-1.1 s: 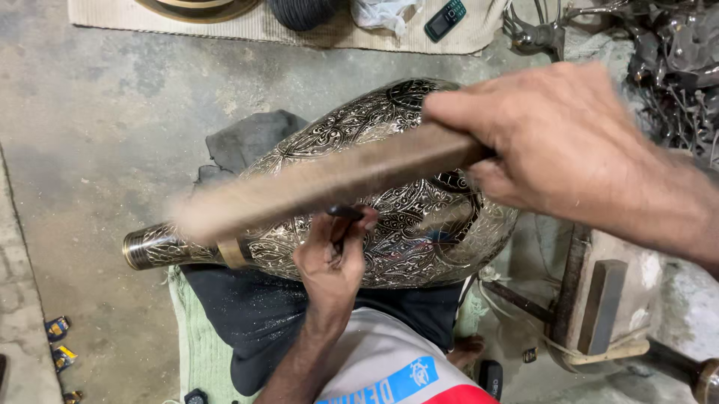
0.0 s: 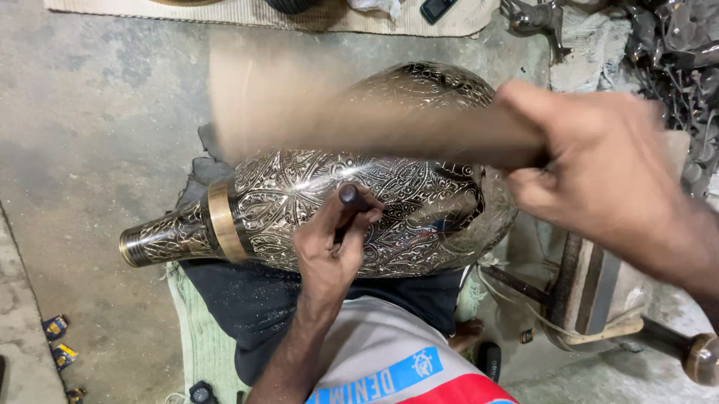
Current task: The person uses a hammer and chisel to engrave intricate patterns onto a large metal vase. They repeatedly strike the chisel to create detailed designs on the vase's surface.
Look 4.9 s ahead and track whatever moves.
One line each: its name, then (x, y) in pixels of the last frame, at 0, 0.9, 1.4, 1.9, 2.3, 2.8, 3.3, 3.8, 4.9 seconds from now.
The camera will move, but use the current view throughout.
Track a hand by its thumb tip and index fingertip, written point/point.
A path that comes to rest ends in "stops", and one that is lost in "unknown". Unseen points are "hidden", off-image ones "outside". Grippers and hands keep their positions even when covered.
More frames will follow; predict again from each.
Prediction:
wooden mallet stick: (388, 121) (420, 127) (416, 133) (427, 116) (431, 105) (441, 140) (516, 158) (455, 143) (423, 120)
dark metal chisel: (346, 209) (354, 202) (348, 202) (346, 199) (351, 198) (316, 189) (372, 145) (372, 154) (372, 166)
left hand: (359, 213)/(365, 192) (372, 206)/(370, 190) (363, 206)/(366, 187) (368, 203)/(364, 184) (366, 202)/(368, 190) (350, 190)/(347, 178) (370, 174)/(375, 138) (367, 173)/(377, 143) (364, 185)/(377, 163)
right hand: (523, 146)/(507, 135) (543, 158)/(546, 136) (546, 157)/(541, 128) (552, 162)/(547, 118) (552, 163)/(549, 115) (551, 169)/(562, 145) (528, 221)/(546, 184) (522, 177)/(527, 161) (500, 153)/(495, 151)

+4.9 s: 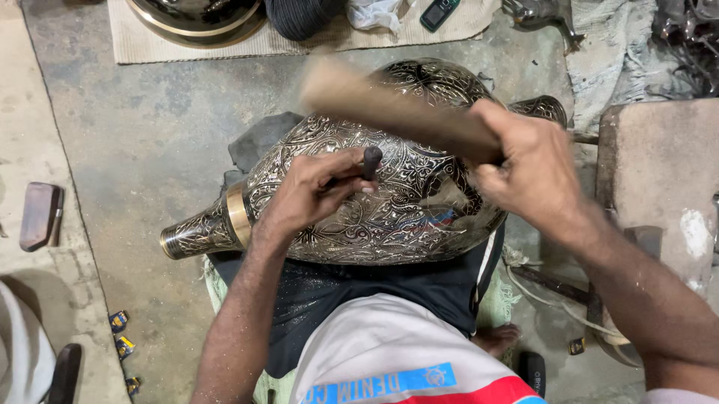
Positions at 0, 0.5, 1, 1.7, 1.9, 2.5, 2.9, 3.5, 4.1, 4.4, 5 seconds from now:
wooden mallet stick: (407, 116) (397, 151) (435, 116) (466, 146) (450, 148) (407, 118) (410, 113) (409, 125) (429, 119) (446, 128) (475, 135)
dark metal chisel: (370, 164) (372, 165) (374, 166) (374, 157) (369, 161) (369, 157) (370, 161) (374, 161) (381, 163) (383, 165) (388, 171)
left hand: (365, 181)/(373, 160) (368, 185)/(375, 165) (367, 182)/(377, 169) (373, 182)/(376, 157) (366, 172)/(373, 152) (368, 172)/(373, 152) (375, 177)/(376, 160) (377, 175)/(381, 166) (377, 175)/(384, 162) (376, 176)/(384, 163) (381, 182)/(389, 172)
right hand: (482, 133)/(477, 132) (492, 157)/(475, 139) (497, 168)/(488, 151) (512, 194)/(528, 168) (510, 188)/(512, 163) (499, 157)/(490, 136) (497, 160)/(490, 135) (499, 164)/(489, 144) (500, 168)/(494, 148) (506, 178)/(500, 153) (522, 183)/(510, 151)

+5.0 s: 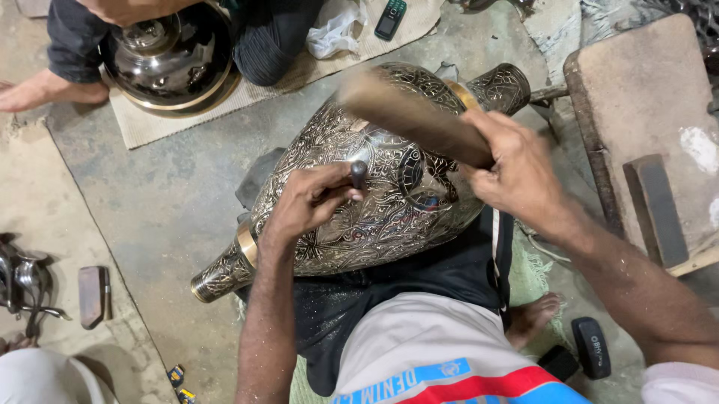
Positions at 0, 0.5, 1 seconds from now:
wooden mallet stick: (418, 121) (415, 145) (417, 161)
right hand: (476, 150)/(452, 125) (478, 167)/(464, 140) (481, 168)/(474, 149)

